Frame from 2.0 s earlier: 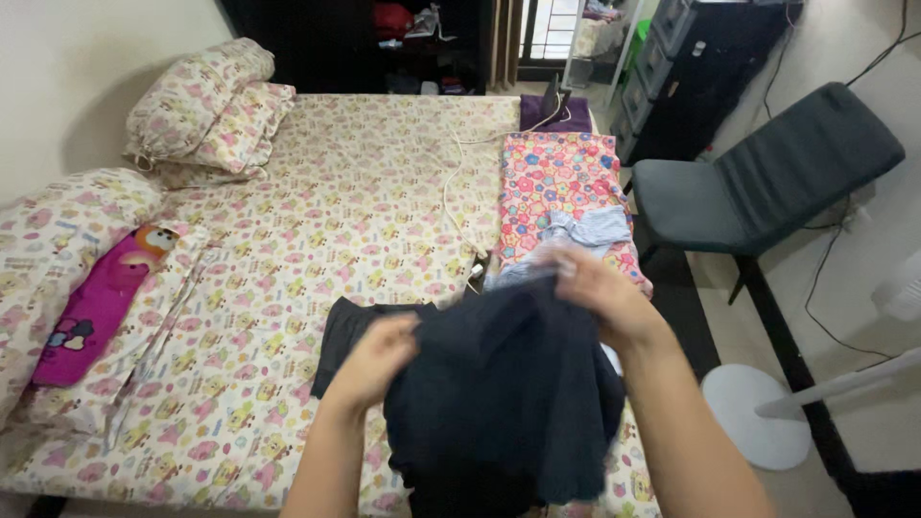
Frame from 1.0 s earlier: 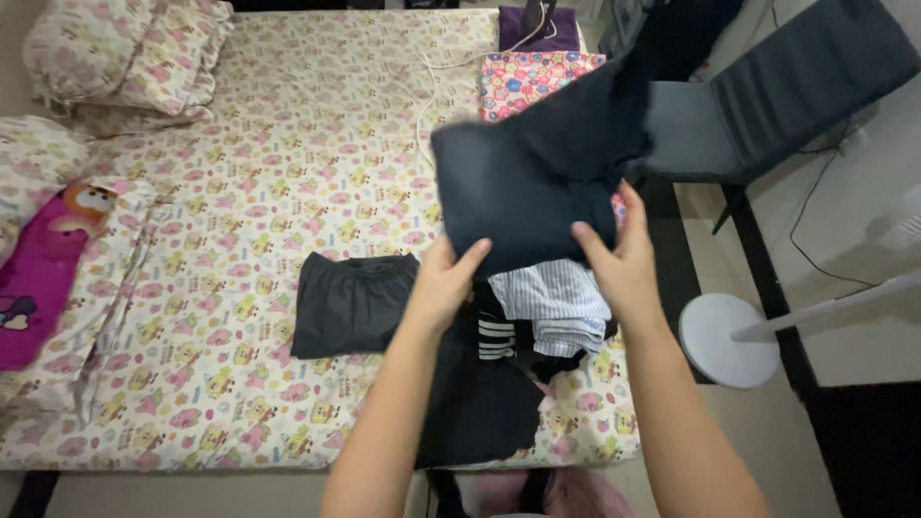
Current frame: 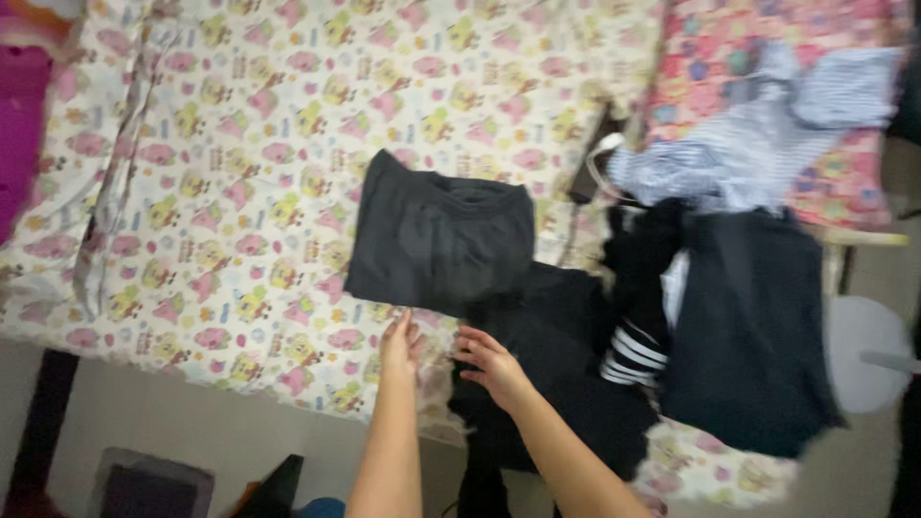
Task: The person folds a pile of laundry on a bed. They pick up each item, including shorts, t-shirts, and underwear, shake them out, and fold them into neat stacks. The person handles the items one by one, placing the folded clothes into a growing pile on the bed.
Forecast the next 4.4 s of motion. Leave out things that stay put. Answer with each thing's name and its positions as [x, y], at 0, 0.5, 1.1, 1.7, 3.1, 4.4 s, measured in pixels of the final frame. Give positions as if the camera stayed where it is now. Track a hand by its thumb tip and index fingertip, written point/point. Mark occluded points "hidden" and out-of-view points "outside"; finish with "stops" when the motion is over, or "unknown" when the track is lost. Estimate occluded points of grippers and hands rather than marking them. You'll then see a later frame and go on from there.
folded dark gray shorts: [443, 240] [443, 230] [470, 287] outside outside outside
left hand: [407, 313]/[404, 313] [368, 265]/[362, 259] [311, 276]/[315, 260] outside outside outside
right hand: [472, 343]/[462, 331] [492, 283]/[486, 284] [611, 257]/[617, 246] outside outside outside

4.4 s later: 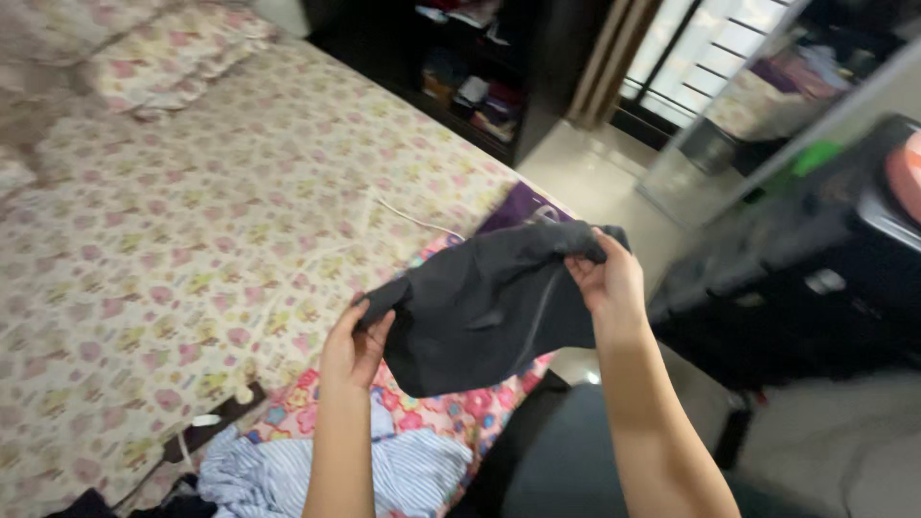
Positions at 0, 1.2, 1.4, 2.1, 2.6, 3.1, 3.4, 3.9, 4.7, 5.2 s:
folded dark gray shorts: [489, 305] [339, 166] stops
blue and white striped shirt: [338, 472] [338, 472] [338, 472] [338, 472] [338, 472] [338, 472] [338, 472] [338, 472] [370, 453] [373, 396]
left hand: [360, 306]/[362, 294] [398, 305]/[395, 301] [406, 311]/[408, 310] [397, 396]/[405, 392] [349, 439]/[350, 428] [251, 496]/[251, 477] [218, 515]/[222, 495] [299, 409]/[300, 399] [407, 423]/[377, 450] [451, 360]/[424, 359]
right hand: [597, 234]/[591, 229] [427, 245]/[421, 253] [434, 272]/[429, 274] [535, 315]/[511, 321] [468, 362]/[457, 360] [372, 386]/[366, 384] [339, 394]/[339, 393] [372, 331]/[367, 335] [420, 338]/[409, 344] [410, 327]/[406, 354]

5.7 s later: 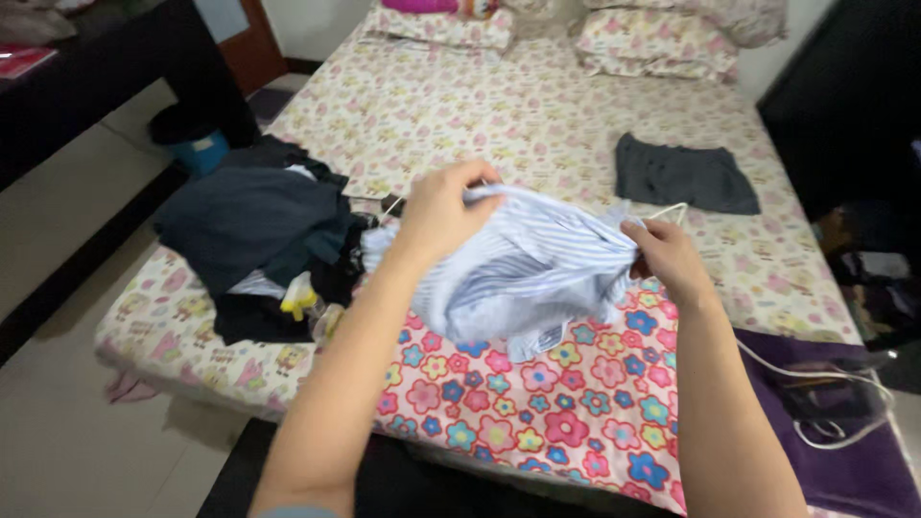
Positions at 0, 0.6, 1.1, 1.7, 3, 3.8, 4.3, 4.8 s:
blue and white striped shirt: [518, 270] [528, 268] [538, 242] [525, 246] [526, 203] [537, 179] [553, 218] [568, 254]
left hand: [500, 202]/[494, 189] [534, 133]/[553, 121] [440, 114]/[442, 87] [359, 144]/[351, 137] [420, 66]/[408, 36] [371, 11]/[364, 66] unknown
right hand: [627, 222]/[625, 235] [589, 294]/[591, 281] [781, 219]/[776, 199] [761, 197]/[747, 196] [732, 60]/[748, 39] [784, 39]/[785, 30] unknown

